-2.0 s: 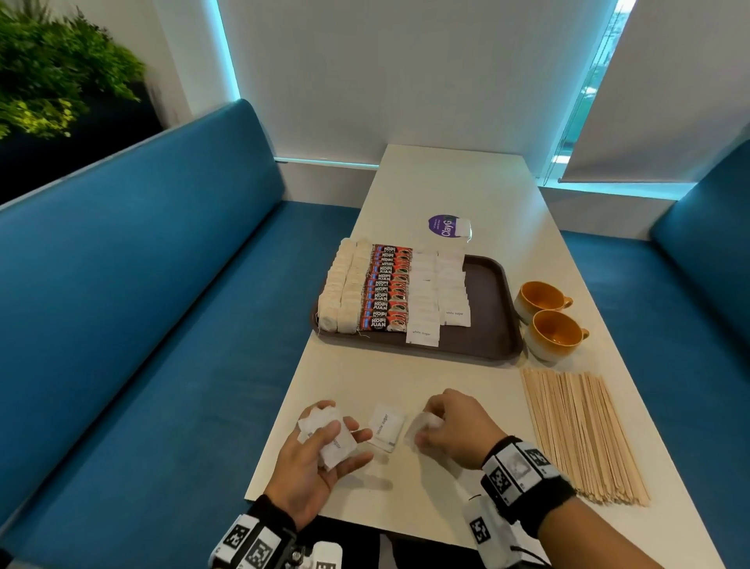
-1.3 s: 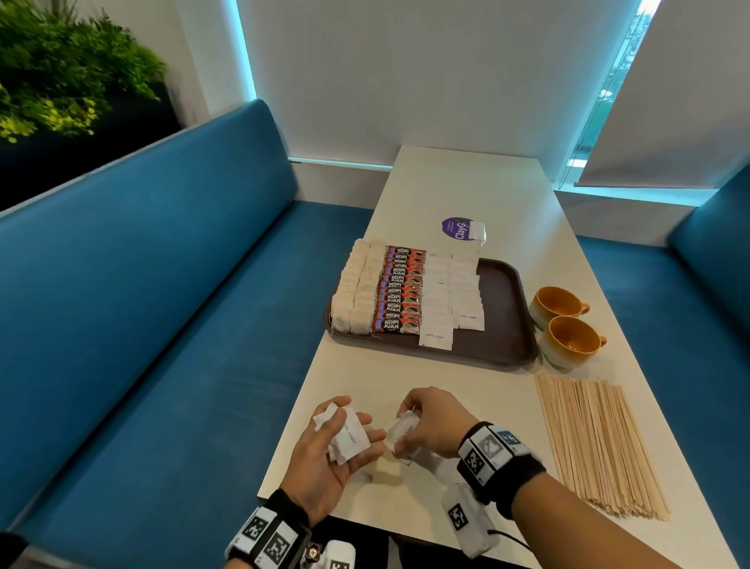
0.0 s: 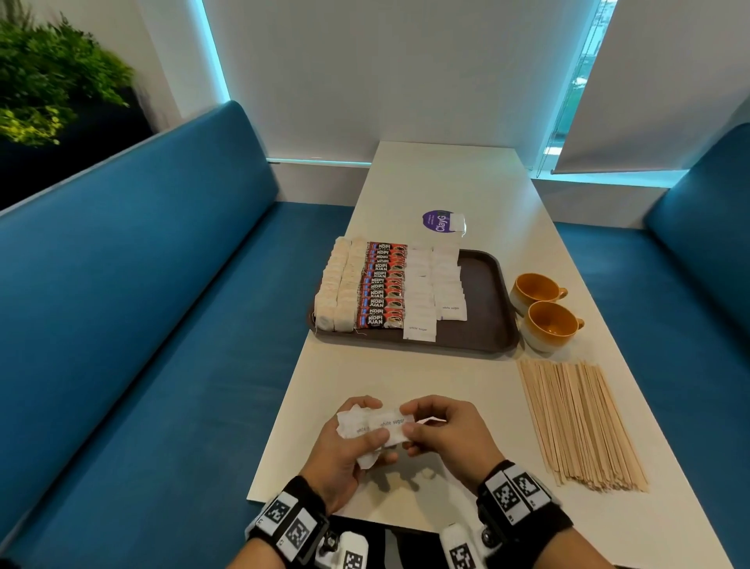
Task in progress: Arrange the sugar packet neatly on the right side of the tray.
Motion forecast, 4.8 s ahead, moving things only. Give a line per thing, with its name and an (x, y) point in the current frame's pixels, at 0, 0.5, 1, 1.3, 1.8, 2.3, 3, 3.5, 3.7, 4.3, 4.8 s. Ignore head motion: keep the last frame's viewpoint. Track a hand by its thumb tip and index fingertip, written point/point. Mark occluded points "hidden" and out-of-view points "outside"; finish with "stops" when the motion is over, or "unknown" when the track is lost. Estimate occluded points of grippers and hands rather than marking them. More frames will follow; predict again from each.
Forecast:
bunch of white sugar packets: (361, 432) (356, 426) (356, 426) (362, 427) (363, 424) (369, 426) (376, 443) (361, 437) (362, 434) (365, 426) (371, 425)
white sugar packet: (393, 426) (393, 420) (401, 420) (443, 335) (453, 314) (450, 312) (455, 320) (455, 320) (455, 320) hidden hidden
white sugar packet: hidden hidden hidden hidden hidden hidden (401, 437) (401, 431) (401, 425) (457, 314) (452, 324)
left hand: (390, 434)/(381, 407) (391, 438)/(381, 410) (390, 432)/(380, 407) (377, 430)/(385, 402) (378, 430)/(384, 401) (381, 431)/(383, 402) (396, 426)/(392, 433) (396, 432)/(389, 426) (397, 435)/(390, 427) (384, 442)/(388, 409) (392, 431)/(391, 414)
right hand: (407, 432)/(405, 417) (411, 433)/(404, 404) (414, 431)/(410, 416) (452, 355)/(452, 333) (459, 324)/(454, 311) (447, 322)/(446, 317) (414, 436)/(414, 415) (413, 453)/(405, 415) (415, 446)/(409, 425) (467, 321)/(464, 313) (457, 327)/(459, 321)

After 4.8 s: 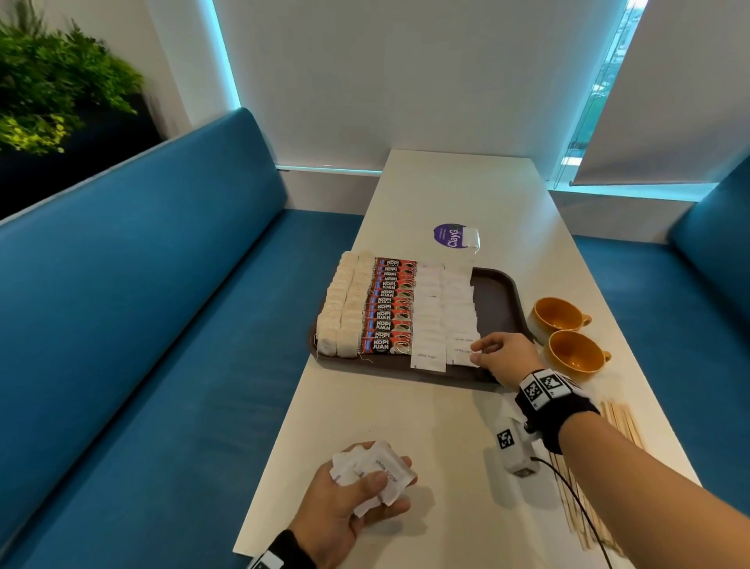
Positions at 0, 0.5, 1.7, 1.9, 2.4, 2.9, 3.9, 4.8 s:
bunch of white sugar packets: (373, 474) (374, 482) (362, 483) (357, 476) (365, 469) (368, 467) (372, 468) (371, 476)
white sugar packet: hidden hidden (403, 478) (403, 473) (422, 432) (464, 356) (464, 364) (464, 364)
left hand: (395, 484)/(395, 459) (394, 473)/(396, 466) (385, 464)/(394, 463) (396, 480)/(389, 464) (376, 479)/(388, 444) (382, 464)/(387, 443) (389, 465)/(397, 452) (375, 453)/(391, 456)
right hand: (470, 356)/(472, 349) (396, 468)/(403, 453) (416, 495)/(411, 466) (420, 494)/(415, 464) (436, 448)/(434, 428) (474, 358)/(473, 346) (406, 461)/(404, 456) (410, 477)/(404, 460)

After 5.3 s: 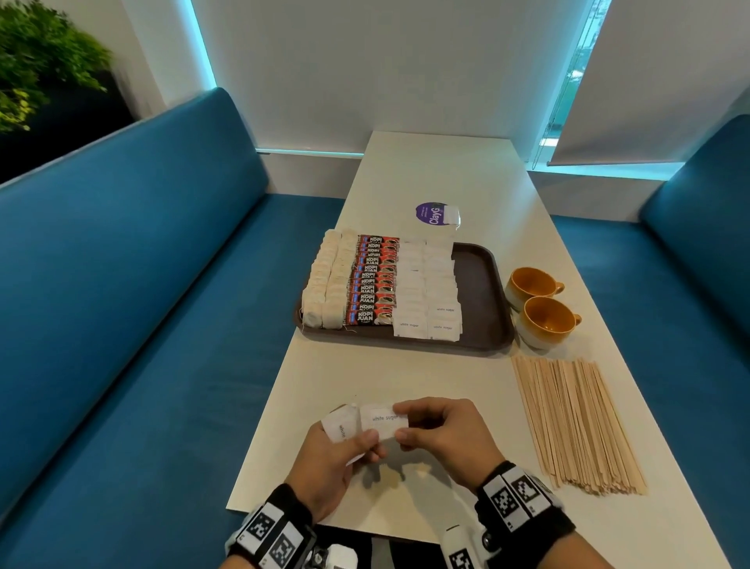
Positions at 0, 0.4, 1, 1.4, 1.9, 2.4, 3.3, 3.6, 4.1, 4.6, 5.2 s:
bunch of white sugar packets: (342, 427) (347, 428) (353, 424) (356, 423) (348, 429) (360, 434) (358, 440) (365, 438) (356, 436) (358, 423) (359, 423)
white sugar packet: (383, 420) (430, 339) (444, 326) (443, 331) (443, 331) (443, 331) (443, 331) (443, 331) (443, 331) hidden hidden
white sugar packet: hidden hidden hidden hidden (388, 405) (379, 426) (401, 410) (389, 427) (385, 430) (444, 319) (440, 326)
left hand: (377, 432)/(378, 421) (359, 441)/(376, 408) (368, 432)/(372, 405) (374, 417)/(373, 405) (370, 446)/(381, 416) (362, 412)/(381, 414) (367, 418)/(390, 428) (379, 427)/(394, 423) (371, 420)/(387, 417) (359, 442)/(378, 411) (362, 441)/(377, 410)
right hand: (398, 438)/(396, 413) (443, 351)/(442, 335) (452, 334)/(449, 330) (388, 399)/(392, 398) (397, 415)/(396, 410) (392, 426)/(379, 417) (393, 410)/(394, 404) (379, 441)/(389, 404) (393, 438)/(390, 426) (453, 323)/(453, 317) (446, 336)/(447, 330)

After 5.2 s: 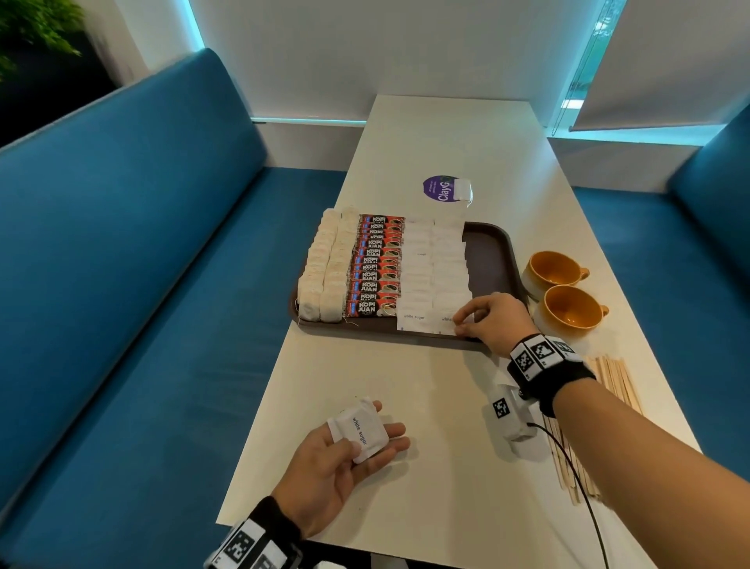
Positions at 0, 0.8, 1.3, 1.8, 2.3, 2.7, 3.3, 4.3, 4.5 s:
white sugar packet: hidden (387, 413) (426, 424) (384, 424) (383, 428) (398, 402) (419, 314) stops
white sugar packet: hidden hidden hidden hidden hidden (353, 430) (359, 432) (386, 441) (396, 447)
left hand: (362, 451)/(379, 414) (375, 437)/(386, 424) (355, 433)/(371, 416) (366, 448)/(385, 424) (364, 431)/(375, 417) (371, 439)/(373, 419) (362, 445)/(373, 421) (369, 439)/(359, 431) (368, 445)/(365, 440)
right hand: (456, 329)/(457, 323) (390, 437)/(393, 432) (417, 434)/(412, 425) (394, 446)/(373, 417) (400, 436)/(396, 423) (416, 409)/(412, 394) (428, 321)/(428, 309) (397, 445)/(394, 414) (409, 440)/(412, 430)

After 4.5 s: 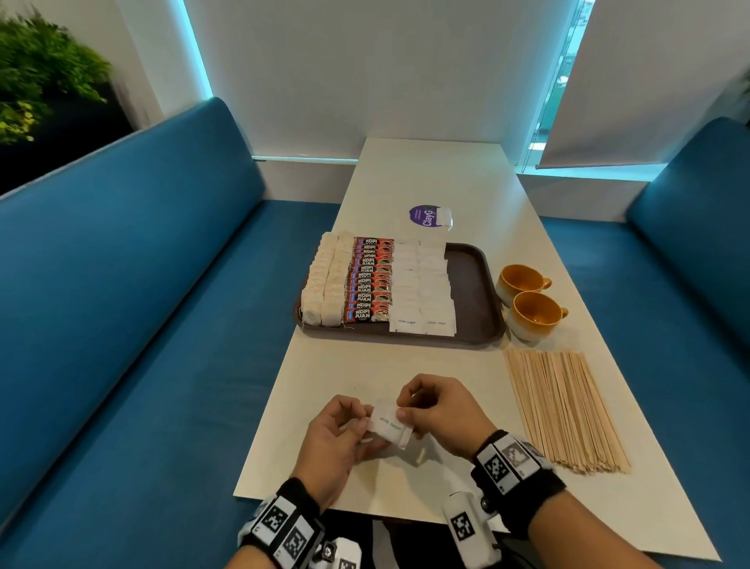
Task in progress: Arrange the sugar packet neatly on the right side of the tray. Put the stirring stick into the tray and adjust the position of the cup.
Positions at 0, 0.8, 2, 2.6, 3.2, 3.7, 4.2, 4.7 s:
white sugar packet: (391, 425) (382, 415) (436, 325) stops
bundle of wooden stirring sticks: (565, 408) (565, 408) (565, 408) (565, 408) (565, 408) (536, 402) (444, 420) (421, 414)
left hand: (366, 425)/(364, 419) (375, 429)/(374, 414) (419, 346)/(406, 321) (418, 348)/(406, 322) (497, 401)/(512, 390) (510, 419)/(531, 393) (440, 430)/(460, 372) (404, 414)/(409, 394)
right hand: (402, 416)/(404, 408) (407, 409)/(405, 403) (448, 324)/(442, 321) (436, 319)/(443, 318) (584, 382)/(617, 390) (525, 410)/(564, 395) (458, 446)/(465, 402) (457, 435)/(445, 404)

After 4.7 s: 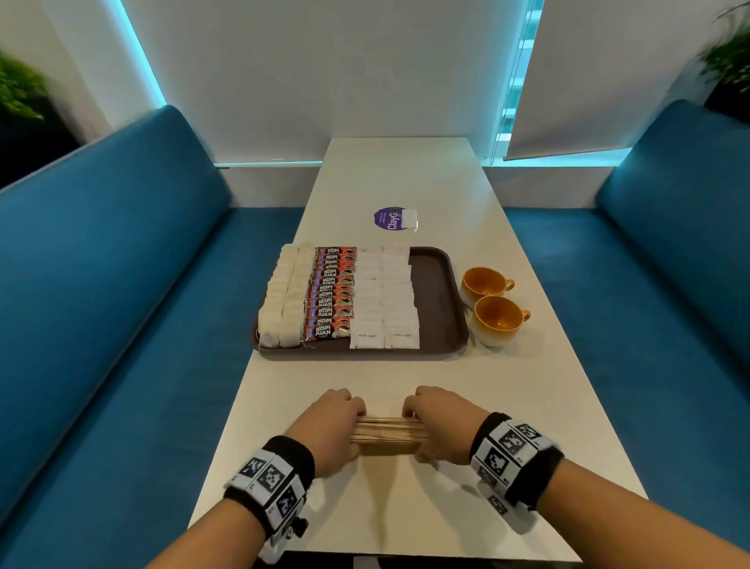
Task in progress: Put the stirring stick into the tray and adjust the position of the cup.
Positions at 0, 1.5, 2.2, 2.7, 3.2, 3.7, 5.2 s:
bundle of wooden stirring sticks: (388, 431) (384, 434) (387, 434) (385, 387) (354, 414) (341, 375) (433, 262)
left hand: (363, 438)/(369, 415) (359, 441)/(368, 429) (360, 448)/(376, 430) (403, 414)/(397, 415) (394, 441)/(385, 405) (380, 405)/(366, 410) (328, 344)/(329, 334)
right hand: (419, 455)/(407, 422) (400, 449)/(404, 429) (406, 450)/(397, 442) (379, 390)/(376, 366) (311, 354)/(326, 383) (319, 365)/(342, 286) (410, 255)/(421, 259)

